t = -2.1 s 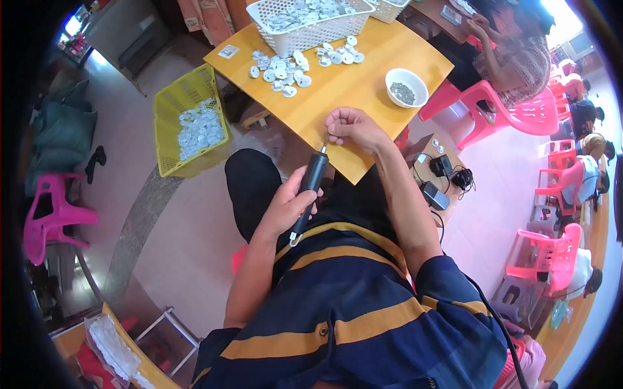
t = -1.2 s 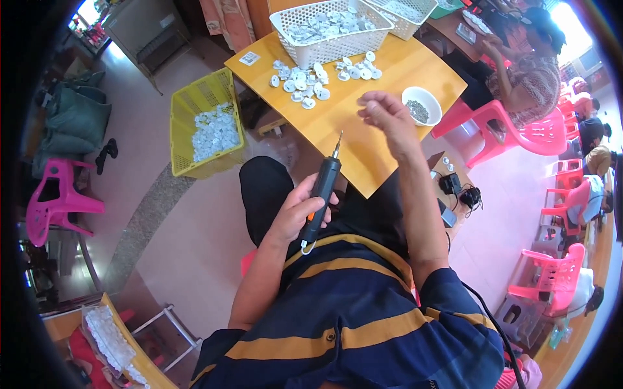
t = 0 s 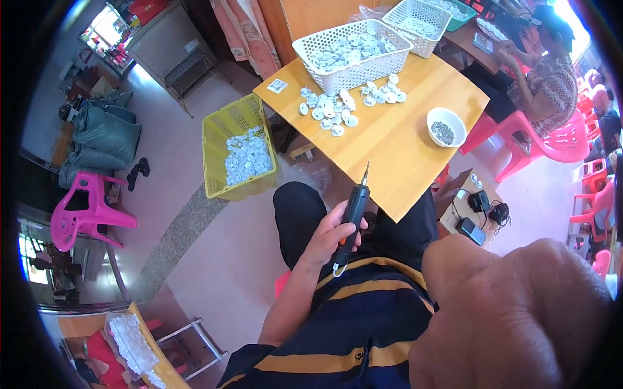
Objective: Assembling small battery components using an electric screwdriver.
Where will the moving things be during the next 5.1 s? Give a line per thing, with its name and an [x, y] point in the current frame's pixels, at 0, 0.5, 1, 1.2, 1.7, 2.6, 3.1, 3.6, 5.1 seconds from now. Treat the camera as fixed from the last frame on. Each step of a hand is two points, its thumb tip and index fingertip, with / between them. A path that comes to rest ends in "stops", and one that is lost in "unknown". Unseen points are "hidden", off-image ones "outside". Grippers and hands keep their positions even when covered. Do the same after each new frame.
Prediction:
round white plastic battery holder: [369, 100] [369, 100] [374, 101] [376, 103] [384, 126] [370, 154] [370, 156] [369, 156] [364, 160]
right hand: [535, 274]/[533, 324] [380, 89]/[377, 87] [376, 106]/[372, 96] [376, 107]/[375, 99] [381, 126]/[380, 121] [367, 157]/[363, 149] [367, 159]/[363, 150] [366, 159]/[362, 151] [365, 163]/[360, 155]

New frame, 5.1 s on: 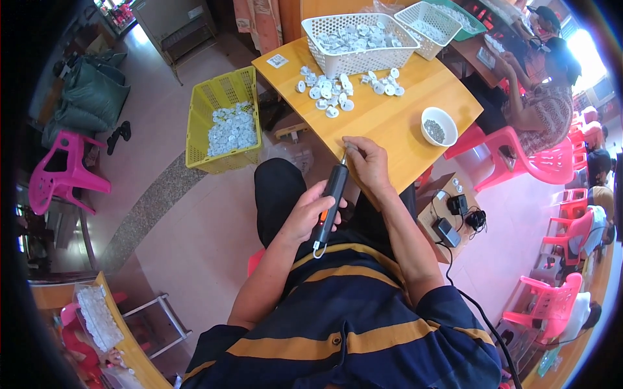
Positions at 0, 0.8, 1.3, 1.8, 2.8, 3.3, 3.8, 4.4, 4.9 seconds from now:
right hand: [350, 149]/[347, 140] [349, 151]/[345, 141] [348, 150]/[344, 140] [352, 141]/[349, 132] [436, 123]/[436, 122] [428, 124]/[429, 125] [434, 112]/[435, 114] [363, 133]/[362, 131] [357, 139]/[354, 135]

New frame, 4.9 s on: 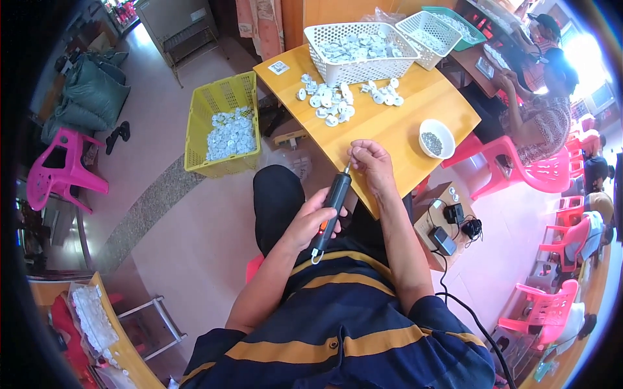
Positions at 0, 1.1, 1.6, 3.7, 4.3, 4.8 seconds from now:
round white plastic battery holder: [379, 98] [379, 98] [380, 105] [355, 151] [352, 153] [365, 145]
right hand: [356, 148]/[353, 144] [380, 108]/[385, 98] [378, 106]/[380, 102] [354, 152]/[351, 146] [352, 154]/[350, 148] [363, 148]/[362, 138]

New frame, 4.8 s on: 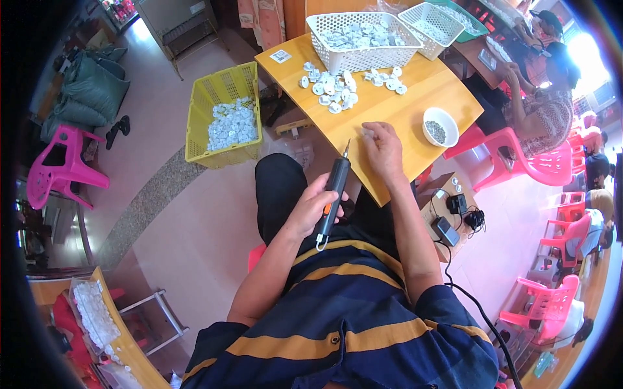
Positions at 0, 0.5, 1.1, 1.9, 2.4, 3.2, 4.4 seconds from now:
right hand: [366, 135]/[365, 125] [362, 137]/[356, 136] [358, 135]/[352, 136] [361, 142]/[359, 137] [364, 139]/[364, 136] [367, 139]/[365, 133] [369, 138]/[363, 139]

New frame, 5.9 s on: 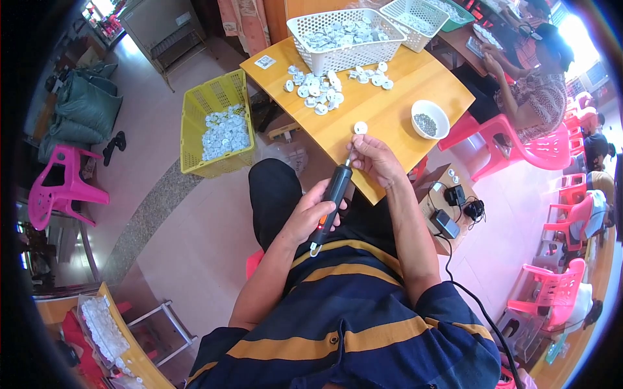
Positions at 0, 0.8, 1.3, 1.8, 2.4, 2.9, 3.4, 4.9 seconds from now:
round white plastic battery holder: [360, 127] [360, 127] [360, 128] [354, 132] [352, 137] [351, 139] [349, 139] [345, 145]
right hand: [357, 139]/[352, 140] [358, 140]/[357, 133] [363, 128]/[364, 115] [355, 133]/[354, 129] [350, 140]/[348, 132] [350, 142]/[348, 133] [349, 142]/[347, 134] [347, 146]/[342, 140]

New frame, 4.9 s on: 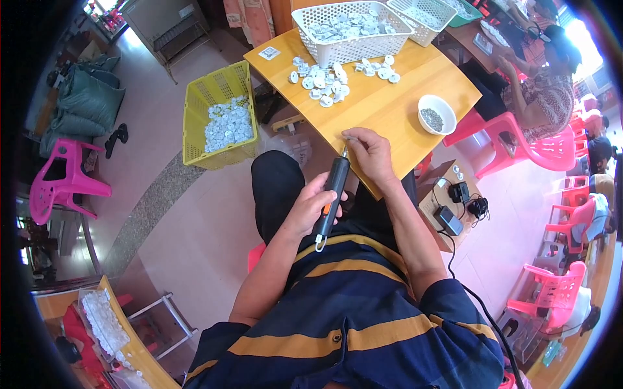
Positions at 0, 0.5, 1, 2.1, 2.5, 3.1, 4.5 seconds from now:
round white plastic battery holder: [350, 138] [371, 128] [379, 125] stops
right hand: [352, 140]/[347, 133] [369, 130]/[368, 121] [407, 111]/[407, 103] [426, 109]/[429, 108] [407, 109]/[402, 110] [364, 136]/[362, 135] [365, 137]/[362, 130]

